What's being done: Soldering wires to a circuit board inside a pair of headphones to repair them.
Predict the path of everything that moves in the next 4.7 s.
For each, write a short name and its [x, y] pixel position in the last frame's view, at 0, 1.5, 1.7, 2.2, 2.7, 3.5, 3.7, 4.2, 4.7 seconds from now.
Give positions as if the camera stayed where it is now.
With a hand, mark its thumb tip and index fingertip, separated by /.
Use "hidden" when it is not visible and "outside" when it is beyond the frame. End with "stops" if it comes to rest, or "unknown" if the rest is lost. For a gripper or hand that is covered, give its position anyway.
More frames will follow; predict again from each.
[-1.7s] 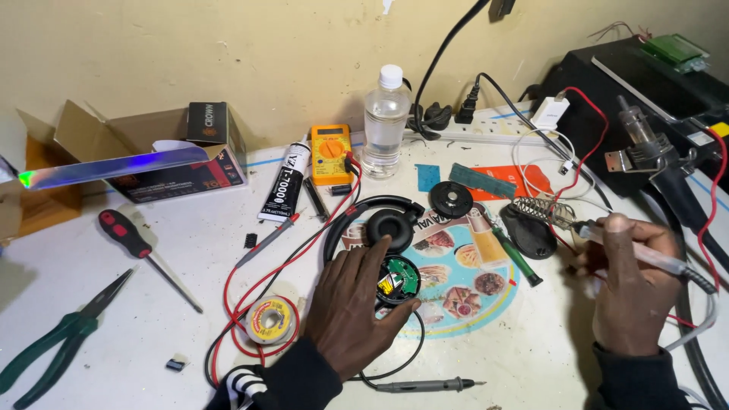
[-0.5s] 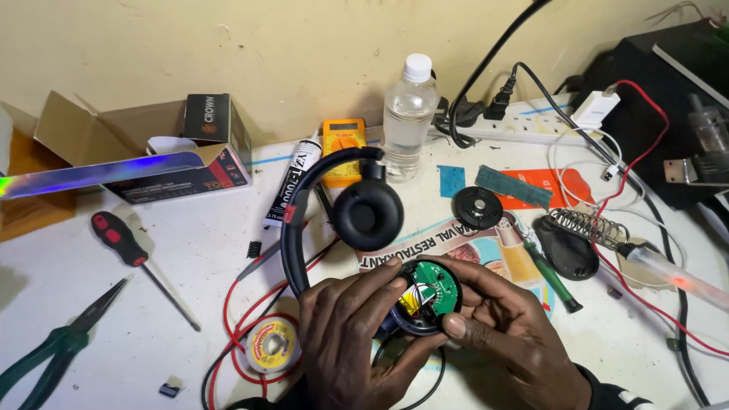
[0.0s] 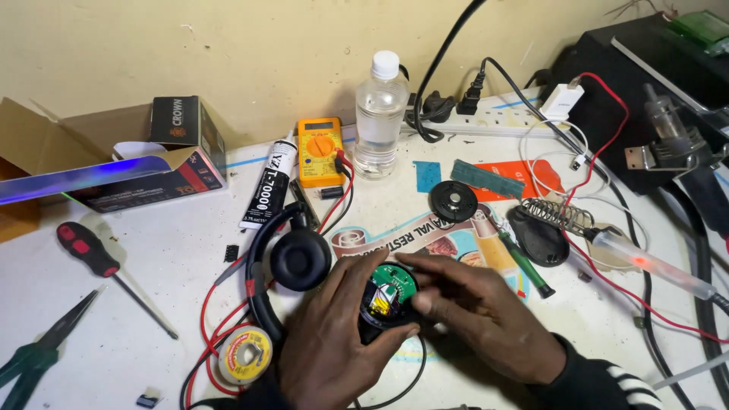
black headphones: [317, 278] [288, 281] [286, 283] [291, 288] [294, 282] [287, 270] [286, 271] [289, 267] [292, 258]
small green screwdriver: [518, 256] [421, 299] [417, 300] [417, 297] [406, 276] [389, 242] [390, 236] [411, 230] [462, 243]
green circuit board: [394, 281] [377, 259] [376, 259] [380, 260] [381, 254] [366, 244] [367, 247] [376, 252] [373, 251]
left hand: [415, 326]/[384, 249] [392, 295]/[377, 243] [389, 296]/[378, 246] [387, 295]/[377, 246] [388, 293]/[375, 241] [394, 282]/[371, 237] [397, 279]/[372, 242] [396, 286]/[377, 242] [393, 280]/[354, 227]
right hand: [418, 301]/[394, 259] [421, 314]/[434, 298] [419, 316]/[430, 299] [430, 314]/[421, 299] [434, 313]/[387, 282] [393, 262]/[367, 233] [448, 276]/[378, 247] [411, 237]/[405, 234] [472, 244]/[472, 237]

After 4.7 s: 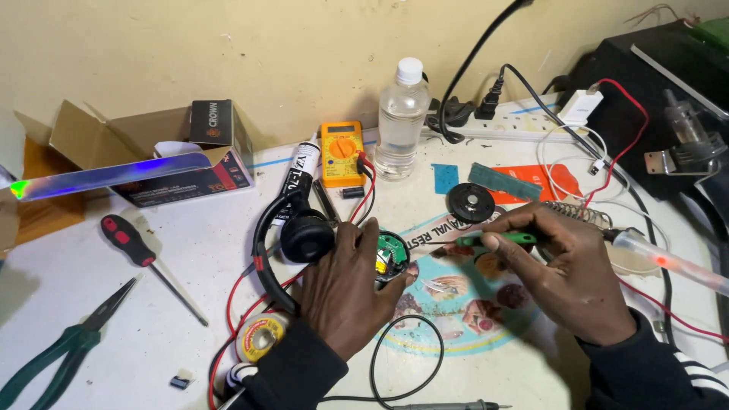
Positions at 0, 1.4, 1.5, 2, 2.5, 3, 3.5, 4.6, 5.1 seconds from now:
black headphones: [317, 251] [331, 240] [331, 240] [314, 249] [314, 251] [315, 250] [317, 250] [336, 243] [350, 238]
small green screwdriver: [478, 240] [620, 209] [582, 220] [476, 261] [453, 269] [464, 252] [454, 262] [462, 262] [477, 243]
green circuit board: [392, 247] [414, 255] [416, 256] [391, 251] [390, 251] [390, 250] [392, 251] [403, 257] [412, 261]
left hand: [411, 276]/[373, 225] [461, 180]/[465, 161] [433, 189]/[441, 173] [394, 283]/[375, 238] [390, 285]/[375, 238] [390, 284]/[376, 237] [393, 283]/[378, 239] [405, 290]/[390, 228] [409, 294]/[405, 236]
right hand: [488, 240]/[489, 234] [609, 196]/[626, 198] [555, 217]/[587, 209] [467, 259]/[475, 252] [443, 271]/[444, 262] [456, 243]/[451, 252] [446, 262]/[444, 257] [454, 264]/[451, 250] [471, 238]/[467, 238]

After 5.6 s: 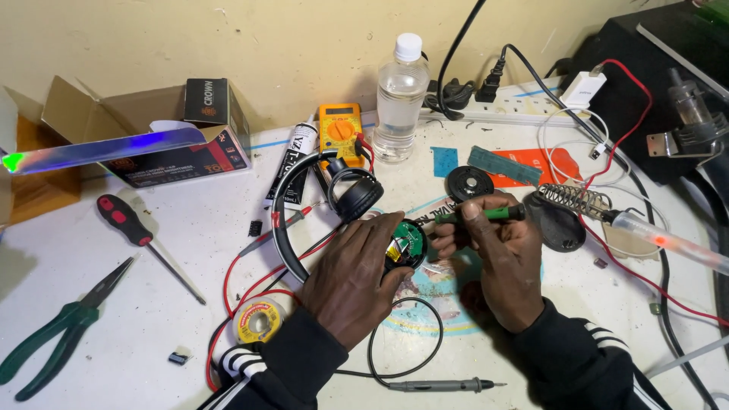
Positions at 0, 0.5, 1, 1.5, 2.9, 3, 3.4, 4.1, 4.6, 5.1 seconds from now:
black headphones: [347, 212] [346, 212] [345, 213] [346, 214] [352, 215] [352, 215] [367, 215] [358, 213] [351, 211] [352, 213]
small green screwdriver: [476, 215] [474, 231] [477, 223] [481, 212] [487, 212] [487, 212] [492, 212] [507, 216] [486, 220] [482, 235]
green circuit board: [409, 238] [407, 235] [408, 237] [409, 237] [419, 243] [420, 245] [430, 255] [423, 243] [415, 236] [416, 236]
left hand: [407, 270]/[401, 212] [408, 264]/[397, 212] [406, 267]/[399, 211] [407, 269]/[400, 214] [414, 276]/[411, 215] [414, 278]/[414, 218] [418, 286]/[427, 229] [415, 276]/[412, 218] [412, 269]/[405, 237] [411, 270]/[404, 241]
right hand: [473, 207]/[466, 216] [466, 226]/[459, 218] [468, 217]/[469, 218] [481, 198]/[461, 224] [489, 201]/[471, 222] [490, 200]/[473, 212] [498, 190]/[488, 216] [511, 195]/[488, 220] [472, 215]/[443, 228] [468, 227]/[469, 233]

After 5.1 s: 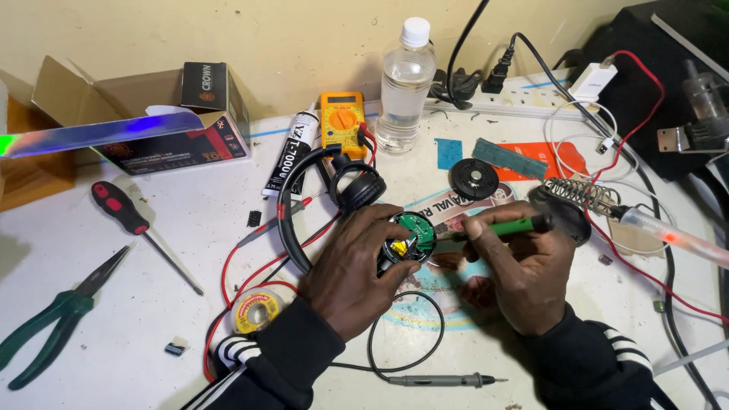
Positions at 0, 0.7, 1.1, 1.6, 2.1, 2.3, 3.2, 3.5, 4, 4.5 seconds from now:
small green screwdriver: [487, 230] [472, 235] [467, 233] [509, 228] [463, 235] [457, 238] [474, 232] [467, 227] [467, 225] [473, 224]
green circuit board: [418, 230] [405, 217] [406, 217] [411, 224] [414, 227] [418, 233] [414, 228] stops
left hand: [412, 265]/[406, 235] [407, 252]/[392, 221] [412, 256]/[389, 200] [400, 245]/[398, 207] [403, 248]/[398, 218] [406, 252]/[408, 227] [410, 237]/[415, 214] [411, 235]/[415, 215] [410, 233]/[411, 220] [409, 229]/[407, 220]
right hand: [473, 222]/[473, 228] [454, 234]/[453, 223] [458, 233]/[450, 223] [524, 196]/[504, 215] [425, 249]/[426, 222] [418, 259]/[421, 216] [432, 242]/[432, 216] [426, 242]/[429, 213] [428, 239]/[430, 209] [429, 236]/[437, 210]

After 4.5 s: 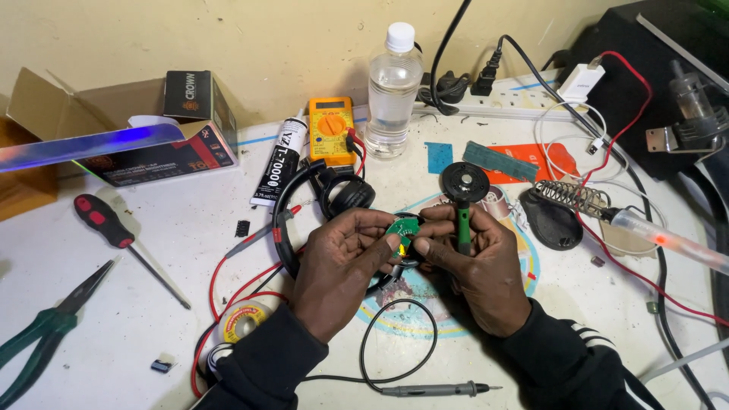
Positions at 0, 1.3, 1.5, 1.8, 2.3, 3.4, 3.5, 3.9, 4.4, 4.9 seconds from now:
black headphones: [344, 210] [346, 212] [345, 210] [345, 212] [346, 225] stops
soldering iron with clear handle: [637, 227] [637, 227] [637, 227] [637, 227] outside [437, 291] [439, 291] [436, 294] [441, 301] [434, 297]
small green screwdriver: [464, 230] [462, 247] [474, 255] stops
green circuit board: [403, 229] [390, 246] [388, 245] [384, 245] [392, 237] stops
long teal sandpaper strip: [500, 162] [500, 162] [500, 162] [500, 162] [500, 162] [485, 153] [483, 155] [538, 100] [509, 183] [445, 239]
left hand: [399, 237]/[397, 227] [393, 247]/[394, 231] [387, 246]/[388, 231] [385, 248]/[381, 226] [510, 324]/[511, 331] [436, 291]/[460, 301] [442, 297]/[453, 304] [452, 298]/[467, 292] [461, 309]/[466, 304] [452, 306]/[461, 304]
right hand: [419, 243]/[428, 216] [464, 246]/[461, 217] [550, 254]/[529, 251] [619, 266]/[613, 247] outside [503, 177]/[498, 151] [505, 169]/[500, 159] [563, 108]/[554, 118] [531, 208]/[522, 169] [475, 273]/[451, 217]

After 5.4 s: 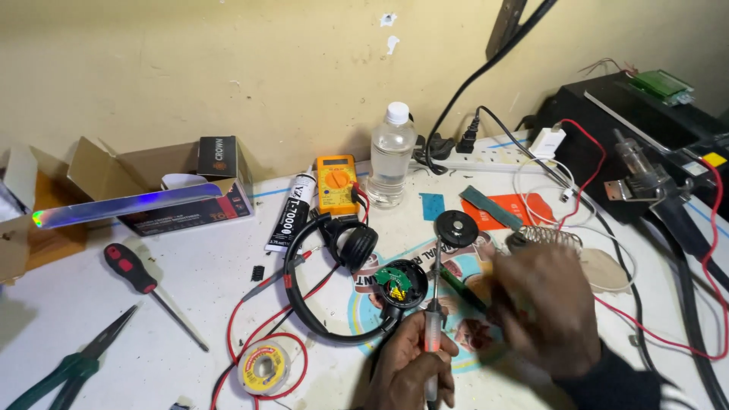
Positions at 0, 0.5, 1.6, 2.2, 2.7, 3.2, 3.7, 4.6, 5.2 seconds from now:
soldering iron with clear handle: [433, 330] [484, 316] [519, 288] [523, 301] [524, 302] [513, 297] [514, 308] [508, 314] [509, 307]
left hand: [446, 359]/[452, 346] [407, 294]/[419, 281] [392, 279]/[394, 263] [391, 280]/[391, 273] [391, 279]/[389, 269] [392, 280]/[385, 271] [390, 279]/[385, 270] stops
right hand: [500, 294]/[501, 290] [475, 331]/[486, 292] [535, 277]/[511, 274] [521, 295]/[513, 283] [515, 297]/[511, 291] [507, 299]/[504, 285] [506, 309]/[506, 296] [495, 317]/[500, 299] [503, 308]/[509, 295]

